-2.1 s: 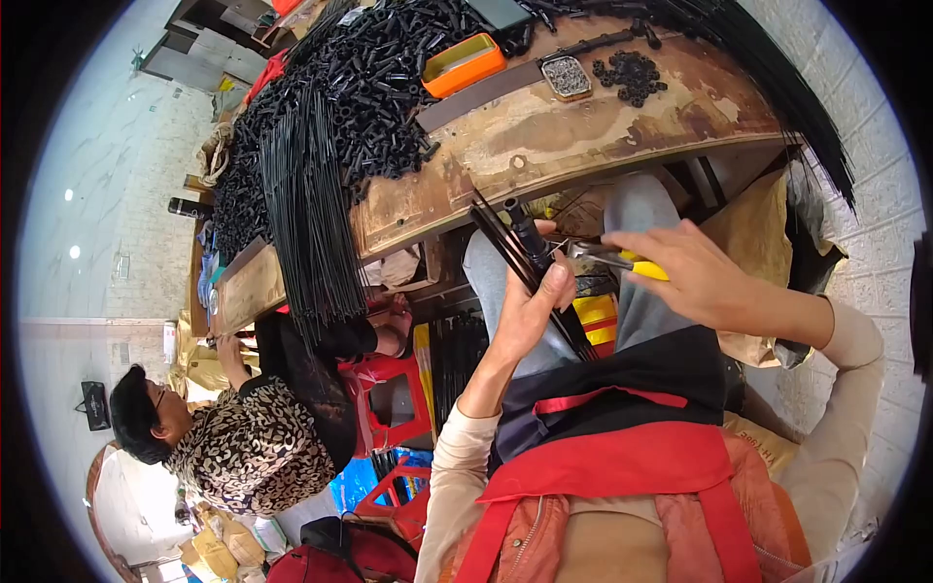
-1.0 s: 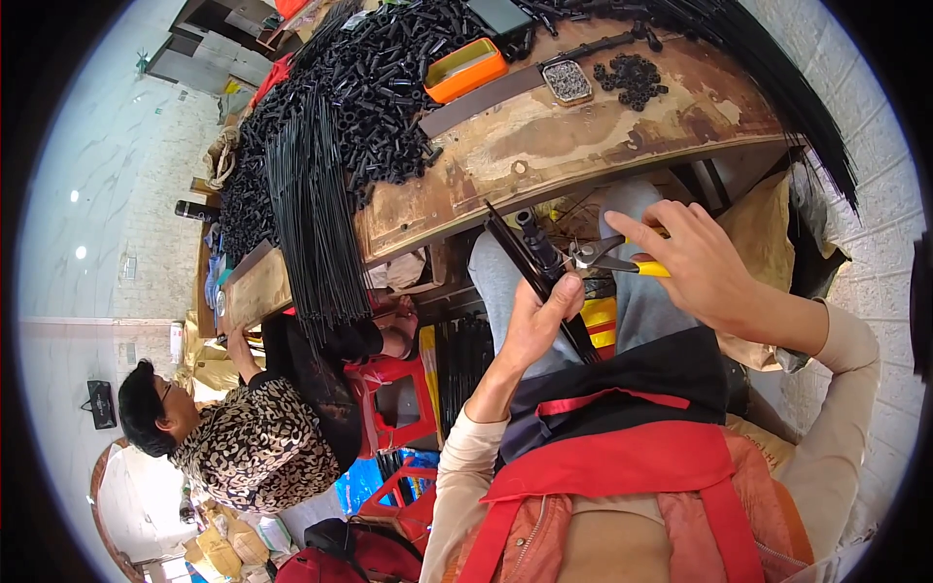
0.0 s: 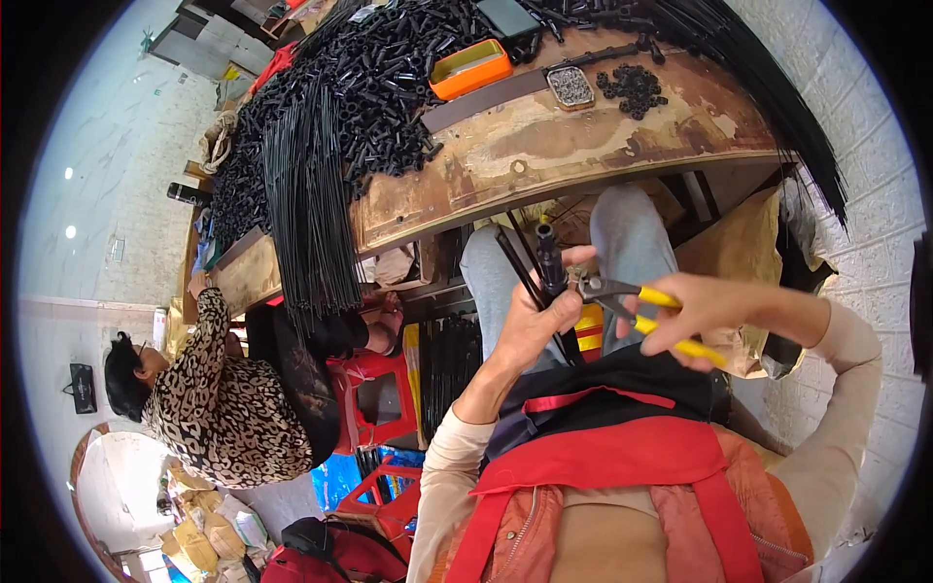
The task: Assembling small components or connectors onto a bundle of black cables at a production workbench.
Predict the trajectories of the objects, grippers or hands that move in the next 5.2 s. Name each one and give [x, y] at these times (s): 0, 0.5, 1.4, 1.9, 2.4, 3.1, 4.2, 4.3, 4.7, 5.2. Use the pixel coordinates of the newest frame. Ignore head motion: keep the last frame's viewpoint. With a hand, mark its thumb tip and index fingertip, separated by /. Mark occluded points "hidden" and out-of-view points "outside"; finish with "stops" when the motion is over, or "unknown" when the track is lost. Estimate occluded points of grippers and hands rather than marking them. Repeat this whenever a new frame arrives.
yellow-handled end-cutting pliers: [641, 309] [635, 316] [641, 310] [627, 292] [629, 293] [602, 252] [581, 59] [585, 60] [584, 168] [631, 140]
bundle of black rods with plastic hub: [547, 294] [541, 297] [545, 291] [540, 287] [544, 289] [534, 259] [515, 287] [514, 294] [510, 281] [544, 272]
left hand: [571, 298]/[576, 249] [577, 304]/[588, 268] [578, 306]/[589, 269] [576, 285]/[577, 270] [582, 292]/[581, 279] [557, 258]/[547, 215] [543, 275]/[549, 257] [543, 281]/[550, 263] [534, 270]/[541, 239] [551, 258]/[575, 231]
right hand: [658, 361]/[641, 335] [643, 367]/[635, 334] [659, 349]/[646, 309] [634, 310]/[622, 290] [642, 306]/[634, 281] [617, 254]/[614, 238] [567, 73]/[573, 80] [567, 70]/[571, 78] [564, 207]/[567, 209] [602, 171]/[598, 172]

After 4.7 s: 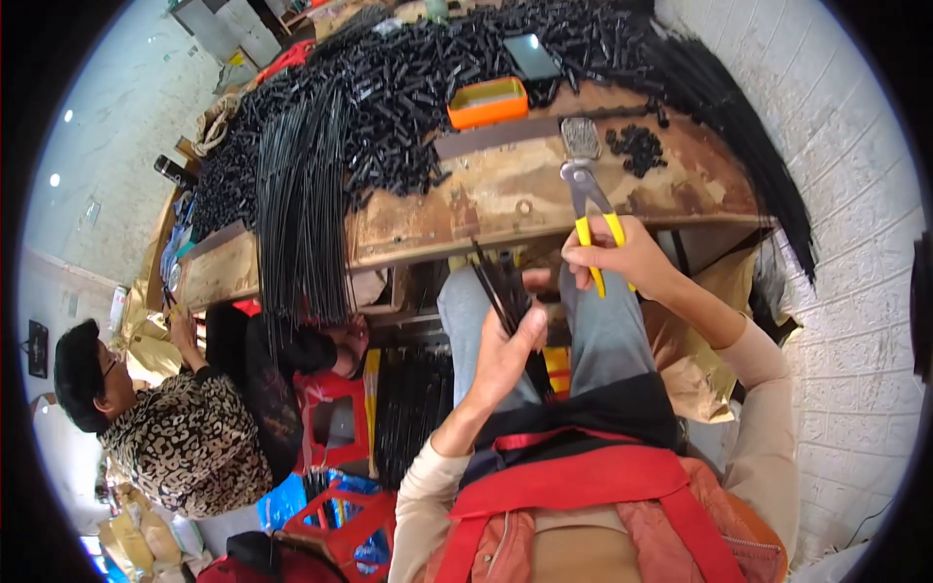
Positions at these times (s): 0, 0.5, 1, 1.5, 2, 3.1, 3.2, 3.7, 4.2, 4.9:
yellow-handled end-cutting pliers: [596, 219] [644, 198] [624, 219] [600, 275] [601, 280] [626, 335] [619, 338] [637, 311] [619, 200] [605, 197]
bundle of black rods with plastic hub: [513, 316] [549, 310] [535, 307] [538, 323] [537, 321] [543, 320] [534, 322] [554, 314] [449, 280] [645, 304]
left hand: [541, 308]/[544, 280] [561, 298]/[578, 276] [539, 287]/[559, 269] [535, 304]/[562, 269] [535, 307]/[561, 270] [531, 304]/[571, 313] [528, 303]/[567, 312] [543, 293]/[579, 304] [367, 233]/[413, 221] [467, 303]/[500, 290]
right hand: [573, 253]/[573, 255] [610, 224]/[605, 224] [600, 234]/[588, 229] [573, 294]/[554, 291] [569, 301]/[556, 296] [618, 348]/[624, 365] [611, 349]/[625, 375] [635, 329]/[638, 315] [620, 232]/[625, 205] [747, 316]/[764, 284]

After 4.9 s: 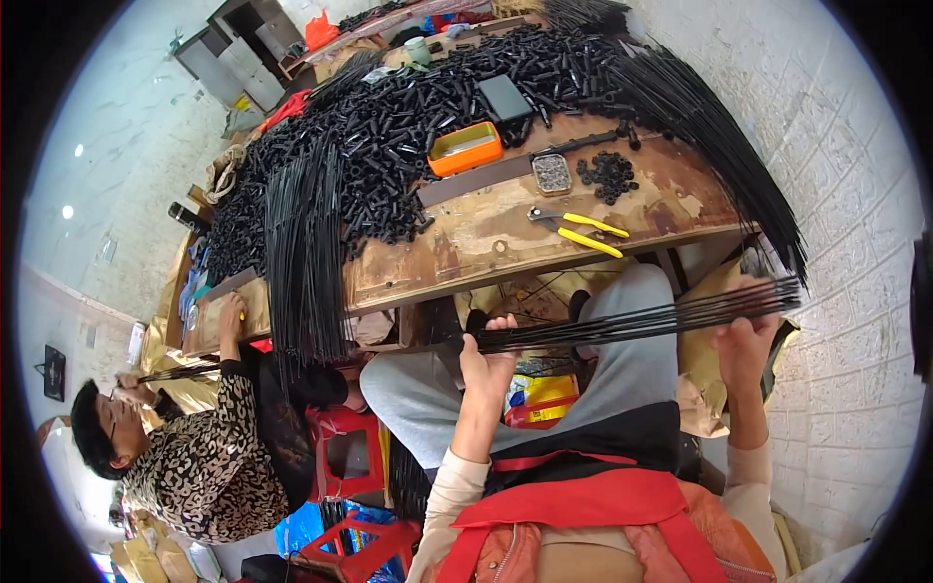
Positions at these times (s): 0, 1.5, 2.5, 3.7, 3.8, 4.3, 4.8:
bundle of black rods with plastic hub: [620, 325] [537, 365] [563, 330] [584, 359] [583, 361] [577, 357] [573, 373]
left hand: [459, 337]/[488, 322] [529, 343]/[528, 336] [567, 310]/[571, 299] [599, 349]/[608, 309] [597, 349]/[606, 312] stops
right hand: [718, 326]/[734, 291] [545, 341]/[552, 331] [638, 207]/[641, 191] [620, 299]/[602, 294] [621, 302]/[602, 295] [617, 298]/[601, 290] [613, 301]/[610, 298]

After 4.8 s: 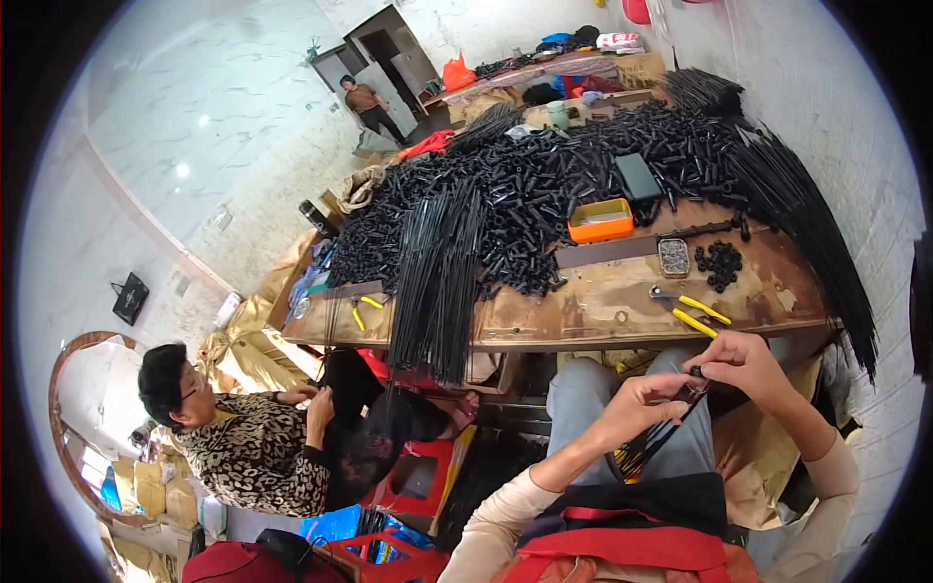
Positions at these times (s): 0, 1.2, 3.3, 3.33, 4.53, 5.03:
bundle of black rods with plastic hub: [659, 430] [654, 406] [629, 423] [631, 424] [608, 405] [609, 406]
small black plastic ring cap: [698, 372] [673, 349] [662, 372] [662, 374] [587, 340] [586, 339]
left hand: [682, 411]/[697, 385] [662, 382]/[670, 364] [653, 389]/[656, 382] [653, 391]/[655, 383] [599, 360]/[591, 327] [597, 348]/[596, 317]
right hand: [705, 369]/[703, 367] [682, 340]/[673, 342] [676, 398]/[683, 379] [674, 395]/[680, 375] [600, 394]/[606, 396] [595, 393]/[605, 393]

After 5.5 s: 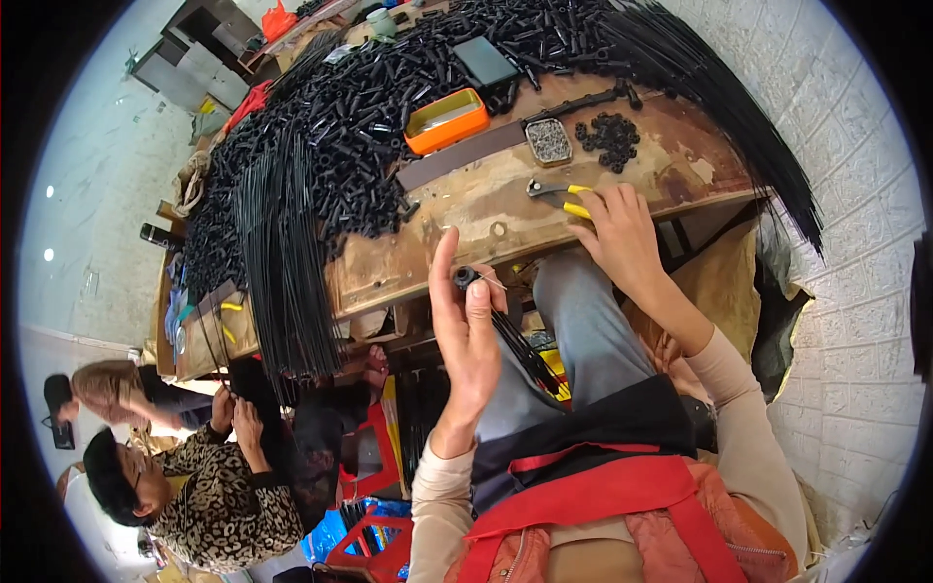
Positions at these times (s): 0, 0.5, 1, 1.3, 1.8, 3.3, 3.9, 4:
yellow-handled end-cutting pliers: [570, 200] [614, 237] [596, 346] [598, 358] [649, 404] [626, 358] stops
bundle of black rods with plastic hub: [518, 345] [528, 347] [544, 395] [546, 402] [574, 401] [561, 380] stops
small black plastic ring cap: [464, 277] [494, 299] [517, 346] [520, 360] [556, 380] [530, 344] stops
left hand: [477, 277]/[447, 235] [518, 309]/[525, 297] [548, 352]/[546, 309] [553, 367]/[554, 325] [586, 392]/[598, 351] [561, 359]/[569, 319] [563, 357]/[563, 337] [563, 357]/[562, 339]
right hand: [579, 229]/[584, 199] [606, 242]/[591, 243] [608, 327]/[574, 293] [610, 333]/[577, 303] [646, 425]/[636, 379] [624, 377]/[617, 339] [617, 364]/[605, 338] [617, 367]/[605, 347]

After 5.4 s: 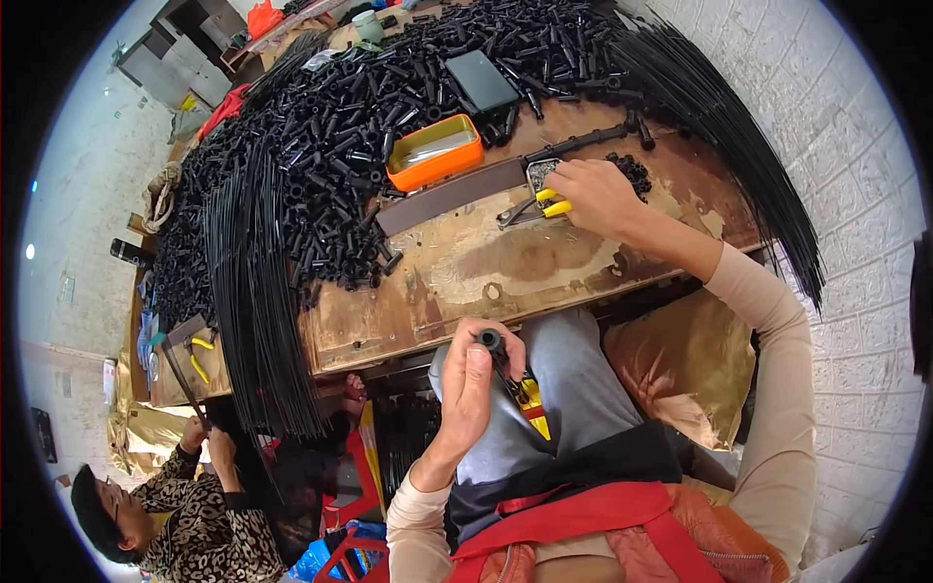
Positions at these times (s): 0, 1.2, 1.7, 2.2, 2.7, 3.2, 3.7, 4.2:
yellow-handled end-cutting pliers: [542, 206] [594, 277] [644, 383] [642, 384] [635, 399] [603, 366] [604, 412] [624, 431]
bundle of black rods with plastic hub: [519, 389] [526, 469] [557, 460] [559, 457] [542, 461] [525, 457] [547, 456] [548, 463]
small black plastic ring cap: [490, 340] [506, 410] [561, 405] [562, 402] [541, 406] [492, 391] [540, 391] [544, 407]
left hand: [478, 350]/[506, 341] [496, 423]/[524, 388] [544, 413]/[580, 379] [550, 411]/[582, 375] [529, 423]/[559, 372] [478, 399]/[522, 342] [527, 403]/[566, 385] [528, 414]/[567, 404]
right hand: [570, 198]/[557, 190] [570, 293]/[557, 294] [589, 413]/[591, 402] [588, 405]/[592, 396] [568, 427]/[574, 414] [583, 406]/[589, 386] [607, 438]/[601, 415] [620, 453]/[616, 443]

